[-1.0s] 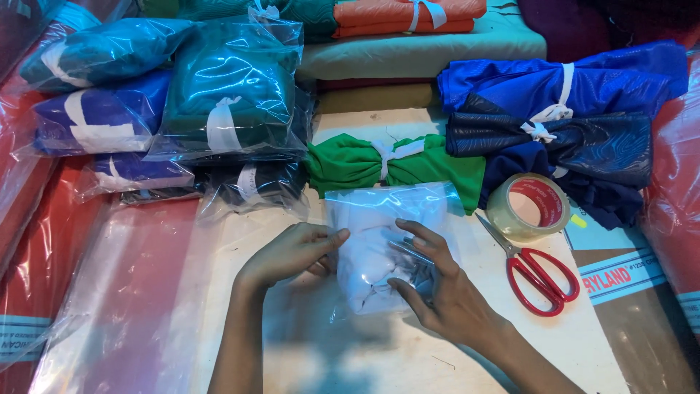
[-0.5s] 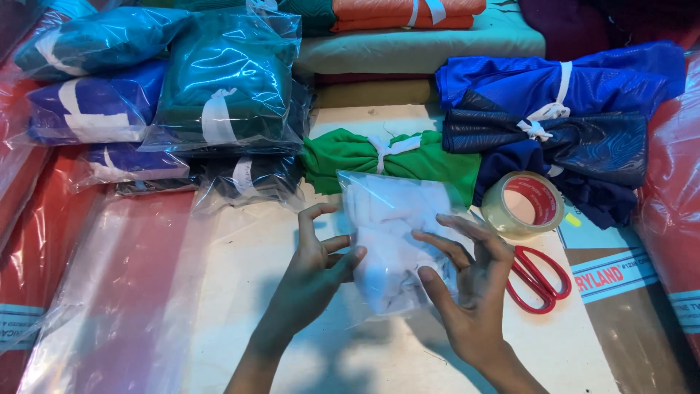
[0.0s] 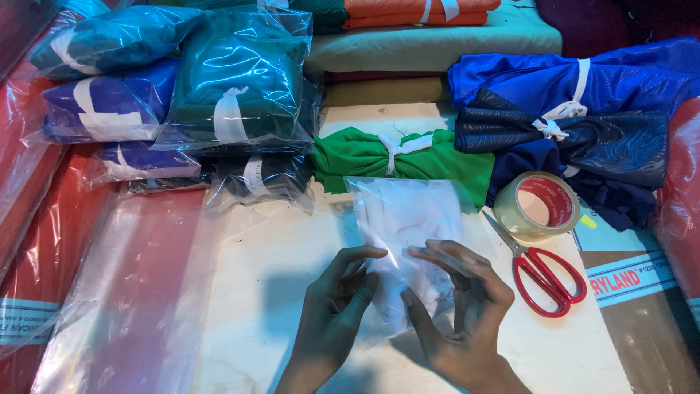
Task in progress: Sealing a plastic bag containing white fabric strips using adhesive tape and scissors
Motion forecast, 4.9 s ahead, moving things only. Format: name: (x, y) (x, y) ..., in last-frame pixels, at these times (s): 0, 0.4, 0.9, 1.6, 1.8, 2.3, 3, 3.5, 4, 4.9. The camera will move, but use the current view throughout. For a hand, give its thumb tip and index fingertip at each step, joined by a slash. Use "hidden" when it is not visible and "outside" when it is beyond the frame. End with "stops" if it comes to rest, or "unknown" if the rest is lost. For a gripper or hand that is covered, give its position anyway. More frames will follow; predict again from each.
clear plastic bag of white fabric: (405, 252) (408, 262) (397, 267) (407, 264) (406, 264) (408, 266) stops
strip of clear adhesive tape: (446, 260) (433, 311) (378, 319) (438, 308) (443, 308) (408, 278) (400, 278) stops
left hand: (376, 276)/(385, 258) (368, 274)/(389, 259) (358, 294)/(349, 251) (367, 292)/(379, 277) (379, 289)/(379, 267) (367, 292)/(383, 277) (376, 297)/(385, 280) (378, 292)/(385, 280) (384, 292)/(386, 280) (381, 296)/(384, 279)
right hand: (407, 294)/(464, 259) (408, 316)/(443, 297) (388, 330)/(379, 311) (410, 319)/(452, 296) (419, 315)/(456, 294) (440, 275)/(430, 274) (424, 288)/(424, 301) (417, 294)/(428, 309) (417, 296)/(431, 311) (414, 290)/(431, 308)

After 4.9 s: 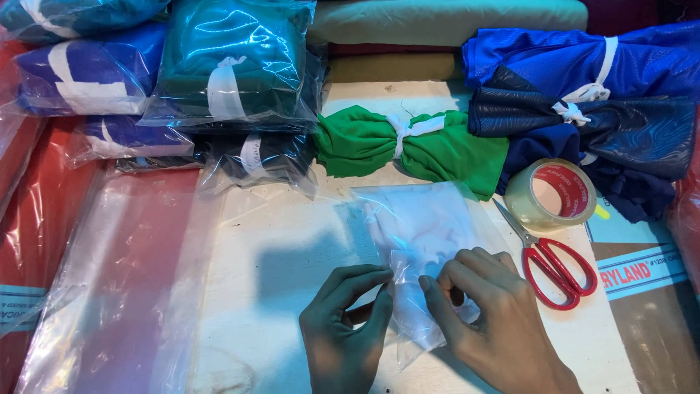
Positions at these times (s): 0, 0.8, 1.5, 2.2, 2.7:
left hand: (390, 290)/(394, 273) (387, 288)/(388, 271) (379, 281)/(364, 262) (400, 295)/(377, 251) (395, 286)/(367, 250)
right hand: (425, 284)/(442, 303) (426, 283)/(440, 303) (430, 273)/(443, 285) (414, 275)/(427, 260) (406, 271)/(429, 252)

